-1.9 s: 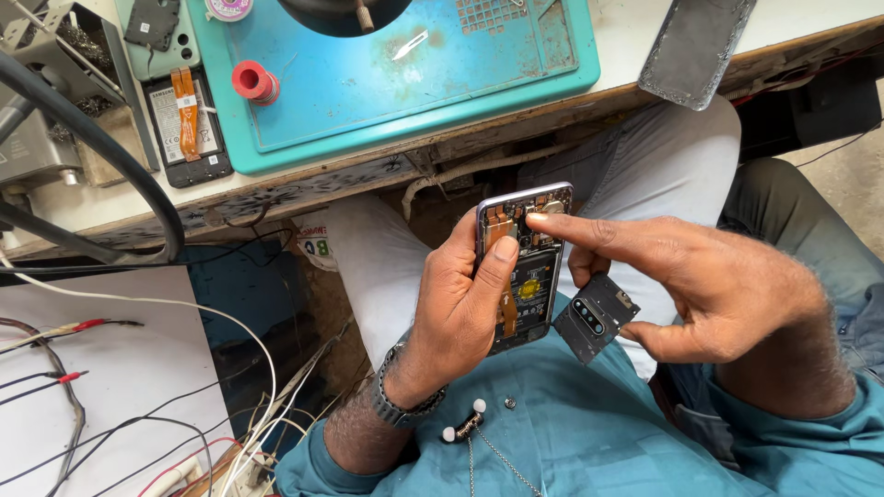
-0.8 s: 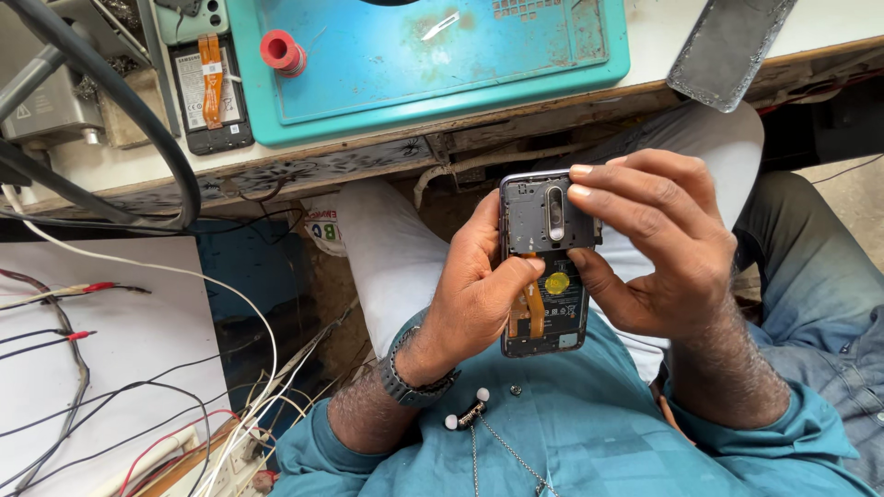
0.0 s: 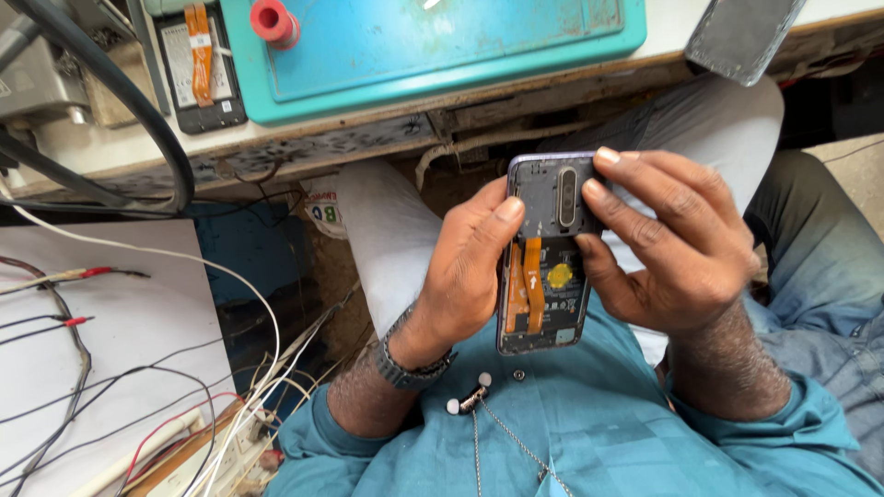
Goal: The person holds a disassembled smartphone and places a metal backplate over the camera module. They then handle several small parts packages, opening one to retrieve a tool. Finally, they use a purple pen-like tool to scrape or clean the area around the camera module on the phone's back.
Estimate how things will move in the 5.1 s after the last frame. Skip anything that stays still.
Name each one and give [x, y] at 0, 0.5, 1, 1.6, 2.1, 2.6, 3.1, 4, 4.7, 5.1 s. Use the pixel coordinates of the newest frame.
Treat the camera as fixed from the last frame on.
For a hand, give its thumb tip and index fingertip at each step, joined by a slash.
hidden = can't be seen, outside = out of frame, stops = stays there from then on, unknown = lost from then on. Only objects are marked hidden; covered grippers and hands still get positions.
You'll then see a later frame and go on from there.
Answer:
opened smartphone with yellow battery sticker: [547, 254] [549, 251] [550, 256] [565, 258] [544, 248] [535, 251] [534, 252] [559, 280] [535, 295] [527, 298]
black camera backplate: [558, 197] [565, 182] [598, 143] [610, 117] [550, 191] [540, 199] [539, 208] [561, 239] [533, 247] [525, 247]
left hand: [510, 203]/[556, 189] [496, 189]/[548, 187] [494, 187]/[555, 179] [512, 187]/[576, 173] [495, 197]/[545, 173] [493, 196]/[546, 183] [496, 198]/[544, 198] [529, 234]/[559, 231] [507, 269]/[528, 252] [495, 277]/[518, 255]
right hand: [574, 218]/[588, 178] [592, 202]/[600, 166] [646, 161]/[645, 133] [655, 134]/[644, 115] [575, 215]/[580, 173] [564, 224]/[573, 182] [562, 231]/[566, 191] [604, 216]/[598, 205] [570, 265]/[565, 254] [558, 260]/[554, 248]

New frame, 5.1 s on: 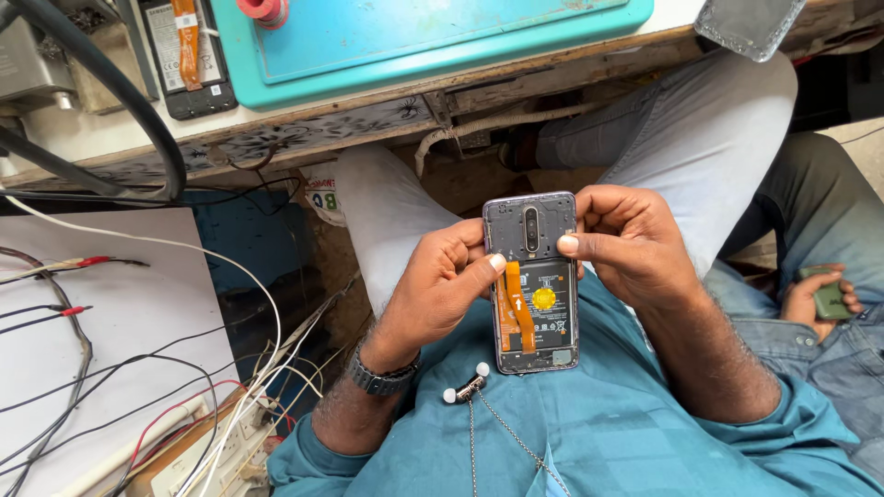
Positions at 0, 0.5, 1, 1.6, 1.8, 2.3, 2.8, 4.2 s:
opened smartphone with yellow battery sticker: [533, 283] [534, 290] [548, 293] [554, 303] [553, 307] [556, 295] [548, 281] [569, 271]
black camera backplate: [530, 229] [533, 237] [541, 240] [543, 250] [545, 253] [545, 240] [543, 232] [557, 211]
left hand: [499, 261]/[523, 238] [499, 259]/[526, 245] [509, 267]/[532, 259] [533, 278]/[541, 258] [559, 272]/[545, 265] [548, 257]/[549, 245] [563, 261]/[542, 229] [578, 237]/[561, 210]
right hand: [566, 243]/[562, 230] [569, 251]/[565, 238] [577, 236]/[567, 233] [587, 235]/[584, 198] [587, 220]/[586, 200] [658, 195]/[635, 195] [620, 197]/[597, 174] [594, 182]/[571, 176]

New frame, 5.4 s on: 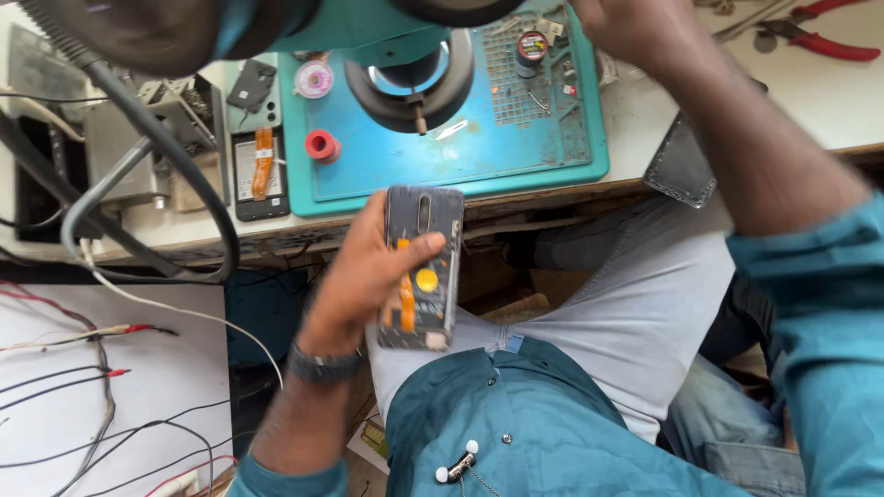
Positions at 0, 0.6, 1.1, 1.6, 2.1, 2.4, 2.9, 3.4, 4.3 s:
opened smartphone with yellow battery sticker: [420, 268] [395, 161] [393, 152] [387, 150] stops
white KDM packet with orange stripe: hidden hidden [577, 20] [532, 122] [524, 143] [552, 197] [640, 275] [664, 333] [698, 355]
left hand: [446, 239]/[438, 204] [425, 151]/[428, 98] [440, 145]/[413, 68] [418, 136]/[407, 105] [552, 209]/[459, 125] [619, 224]/[528, 130] [673, 291]/[626, 174] [680, 326]/[667, 234] [710, 342]/[717, 264]

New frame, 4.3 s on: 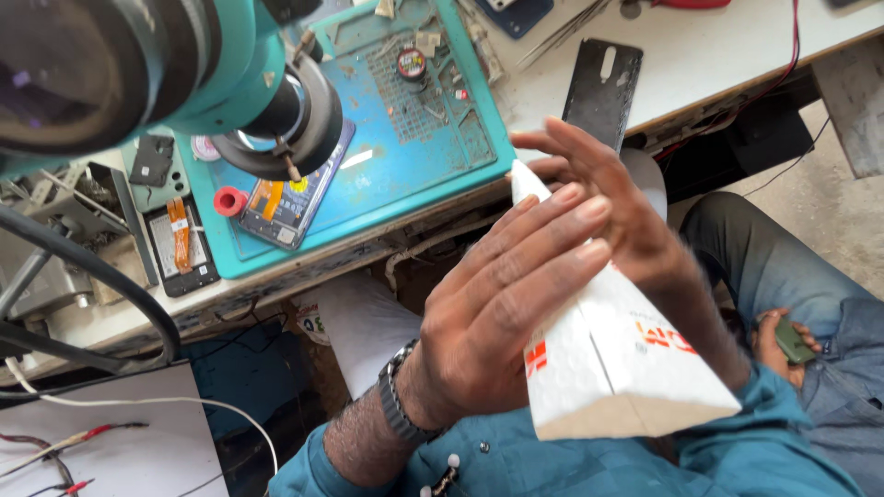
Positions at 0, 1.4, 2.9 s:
white KDM packet with orange stripe: [608, 331] [510, 201] [454, 71]
left hand: [614, 316]/[589, 241] [500, 269]/[497, 259] [440, 238]/[418, 224]
right hand: [574, 279]/[559, 139] [530, 275]/[527, 264] [787, 282]/[775, 262]

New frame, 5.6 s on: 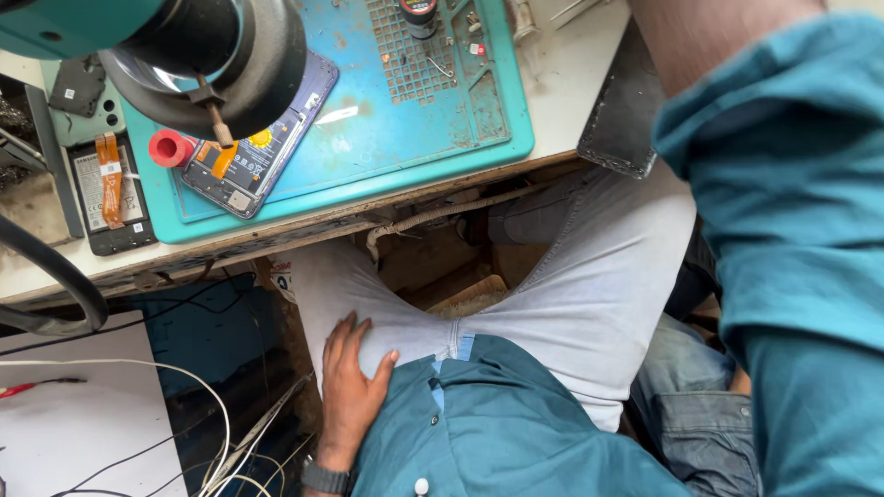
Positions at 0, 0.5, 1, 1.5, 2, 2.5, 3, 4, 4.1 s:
yellow and white U&I LCD packet: hidden hidden outside [532, 207] [464, 250] [491, 234] [480, 250] [456, 270] [453, 266]
yellow and orange printed packet: hidden hidden outside [639, 277] outside outside stops
left hand: [392, 350]/[368, 320] [380, 338]/[356, 319] [430, 332]/[410, 289] [543, 297]/[540, 256] [481, 308]/[482, 279] [488, 274]/[472, 273] [468, 405]/[387, 204] [384, 268]/[418, 215] [375, 255]/[409, 214]

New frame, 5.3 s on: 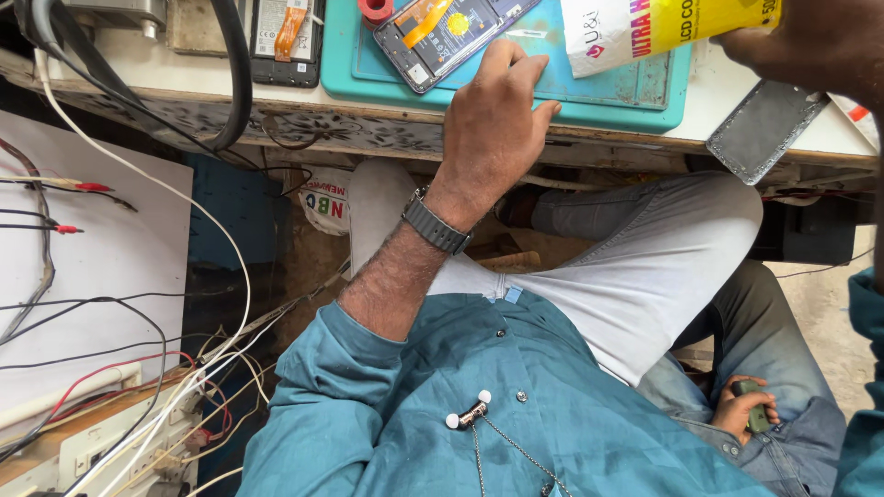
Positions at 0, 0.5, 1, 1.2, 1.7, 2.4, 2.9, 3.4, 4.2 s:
yellow and white U&I LCD packet: [666, 25] [635, 26] [617, 29] [616, 31] [588, 49] [587, 56] [597, 57] [607, 58] [779, 219]
left hand: [561, 109]/[543, 57] [563, 108]/[545, 63] [562, 106]/[542, 62] [555, 101]/[536, 60] [521, 50]/[531, 45] [499, 105]/[492, 87] [513, 112]/[507, 104] [508, 103]/[494, 106] [674, 178]/[660, 64]
right hand: [712, 115]/[720, 87] [806, 372]/[811, 377] [795, 378]/[802, 381] [798, 378]/[805, 379] [807, 379]/[812, 379] [807, 380]/[809, 375] [810, 386]/[805, 370] [829, 385]/[816, 357] [769, 201]/[807, 131]

